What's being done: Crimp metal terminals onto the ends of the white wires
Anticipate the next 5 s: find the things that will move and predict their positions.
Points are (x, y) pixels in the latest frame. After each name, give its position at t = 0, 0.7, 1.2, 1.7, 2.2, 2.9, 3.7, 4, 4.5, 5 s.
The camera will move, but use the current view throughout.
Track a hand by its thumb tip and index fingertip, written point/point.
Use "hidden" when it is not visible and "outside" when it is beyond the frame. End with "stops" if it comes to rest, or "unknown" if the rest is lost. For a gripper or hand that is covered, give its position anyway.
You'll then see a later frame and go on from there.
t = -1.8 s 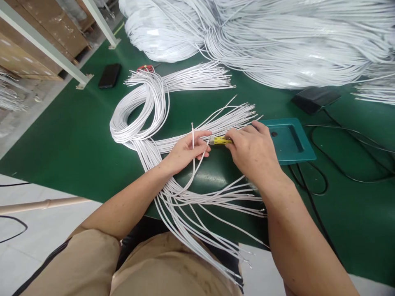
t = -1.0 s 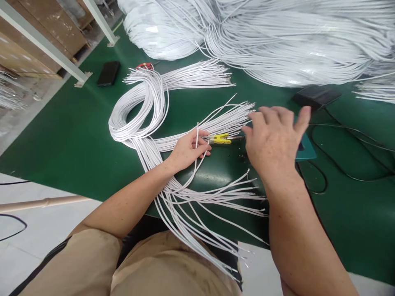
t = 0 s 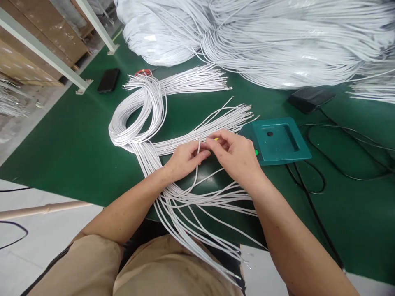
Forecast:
bundle of white wires: (165, 192) (165, 192) (165, 192) (165, 192) (165, 192) (165, 192) (165, 192) (165, 192) (163, 201) (151, 204)
single white wire: (197, 169) (201, 171) (201, 171) (200, 168) (203, 167) (201, 167) (199, 167) (214, 177) (216, 176) hidden
left hand: (210, 152)/(209, 153) (210, 151)/(201, 137) (210, 152)/(206, 128) (208, 151)/(209, 136) (209, 149)/(206, 139) (208, 150)/(208, 139) (206, 152)/(202, 144) (213, 201)/(223, 166) (165, 230)/(178, 189) (165, 220)/(167, 206)
right hand: (210, 141)/(208, 144) (206, 141)/(215, 149) (206, 132)/(217, 151) (205, 141)/(204, 144) (226, 137)/(224, 139) (230, 138)/(226, 141) (348, 158)/(340, 153) (370, 202)/(364, 203) (370, 203)/(363, 200) (374, 204)/(366, 205)

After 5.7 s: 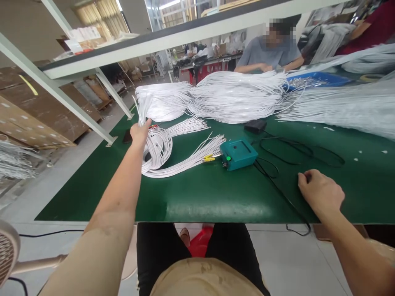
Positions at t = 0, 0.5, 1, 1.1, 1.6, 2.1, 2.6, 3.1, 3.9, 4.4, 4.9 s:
bundle of white wires: (142, 127) (162, 140) (166, 141) stops
bundle of white wires: (187, 163) (187, 163) (187, 163) (187, 163) (196, 157) (187, 141) (198, 170) (186, 159) (186, 155) stops
single white wire: hidden hidden hidden hidden hidden (214, 143) hidden hidden (202, 155) (201, 162) (200, 167)
left hand: (151, 122)/(148, 128) (177, 137)/(158, 127) (195, 158)/(191, 145) (198, 168)/(195, 151) (197, 169)/(198, 159) (197, 146)/(197, 141) (222, 184)/(225, 178) (200, 148)/(199, 150) (200, 153)/(200, 155) (201, 155)/(200, 154) (198, 153)/(195, 154)
right hand: (299, 175)/(307, 181) (303, 173)/(305, 179) (303, 174)/(305, 180) (303, 174)/(305, 180) (303, 174)/(305, 178) (303, 173)/(305, 178) (300, 172)/(303, 178) (246, 149)/(247, 151) (198, 143)/(203, 149) (194, 147)/(198, 153) (196, 147)/(196, 151)

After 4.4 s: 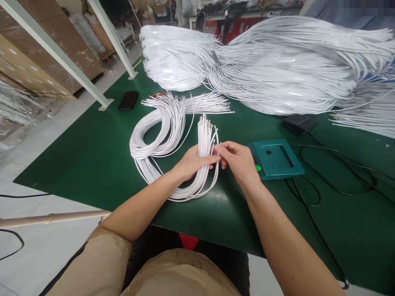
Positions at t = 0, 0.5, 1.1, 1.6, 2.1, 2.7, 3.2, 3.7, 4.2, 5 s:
single white wire: (217, 164) (215, 170) (212, 174) (213, 174) (214, 174) (211, 173) (210, 174) (212, 176) stops
left hand: (221, 158)/(218, 153) (217, 154)/(210, 151) (218, 156)/(208, 150) (218, 158)/(209, 151) (215, 157)/(215, 144) (214, 155)/(213, 145) (212, 155)/(212, 145) (217, 157)/(214, 148) (216, 157)/(215, 148) (215, 155)/(212, 143)
right hand: (214, 145)/(216, 152) (216, 144)/(214, 149) (218, 146)/(216, 150) (219, 142)/(216, 150) (216, 148)/(215, 153) (218, 148)/(215, 153) (228, 159)/(226, 155) (234, 153)/(230, 150) (234, 151)/(230, 150) (212, 158)/(212, 161)

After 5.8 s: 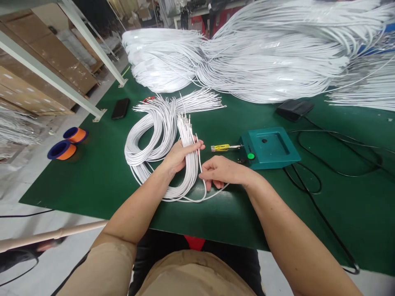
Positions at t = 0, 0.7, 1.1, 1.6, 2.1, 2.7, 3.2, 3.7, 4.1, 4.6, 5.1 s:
bundle of white wires: (191, 153) (196, 159) (198, 162) (195, 160) (197, 159) (198, 159) (199, 158) (198, 159) (193, 155) (196, 156) (197, 157)
single white wire: (201, 166) (208, 172) (209, 174) (208, 172) (210, 172) (209, 175) (209, 175) (208, 175) (204, 161) (214, 176) (230, 210)
left hand: (202, 144)/(197, 139) (212, 153)/(205, 146) (216, 156)/(208, 150) (210, 152)/(207, 142) (210, 156)/(212, 144) (210, 154)/(208, 144) (210, 155)/(208, 145) (209, 155)/(207, 146) (207, 151)/(203, 140) (209, 151)/(206, 143) (210, 152)/(207, 146)
right hand: (201, 177)/(211, 183) (209, 144)/(212, 148) (212, 136)/(212, 148) (210, 139)/(208, 143) (214, 146)/(213, 151) (228, 148)/(225, 146) (232, 147)/(226, 148) (241, 135)/(245, 129) (198, 173)/(201, 177) (207, 171)/(210, 181) (210, 148)/(212, 155)

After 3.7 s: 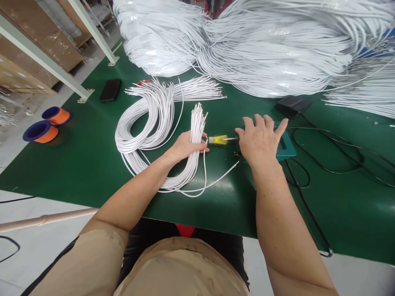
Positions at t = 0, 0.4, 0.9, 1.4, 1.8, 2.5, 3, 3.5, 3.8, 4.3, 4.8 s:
single white wire: (205, 166) (203, 151) (212, 167) (228, 200) stops
single white wire: hidden hidden hidden hidden (210, 150) (208, 161) stops
left hand: (208, 146)/(206, 136) (206, 141)/(202, 130) (208, 141)/(205, 133) (209, 142)/(206, 136) (209, 141)/(206, 138) (211, 142)/(204, 138) (213, 146)/(207, 140) (209, 142)/(205, 133) (211, 143)/(211, 128) (209, 143)/(208, 133) (210, 145)/(209, 135)
right hand: (242, 127)/(245, 121) (195, 163)/(198, 167) (205, 162)/(207, 172) (209, 138)/(211, 146) (208, 135)/(214, 141) (209, 131)/(207, 135) (211, 126)/(213, 138) (210, 128)/(207, 132) (211, 134)/(209, 137) (219, 137)/(216, 135) (231, 138)/(225, 141)

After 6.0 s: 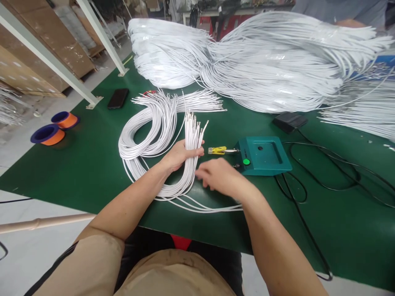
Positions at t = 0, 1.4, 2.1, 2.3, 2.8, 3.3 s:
left hand: (205, 150)/(202, 143) (211, 154)/(206, 149) (208, 152)/(211, 140) (207, 152)/(207, 141) (208, 154)/(207, 144) (208, 156)/(209, 147)
right hand: (197, 170)/(205, 181) (212, 136)/(211, 148) (211, 144)/(208, 150) (218, 146)/(215, 145) (224, 151)/(221, 148) (227, 144)/(228, 139)

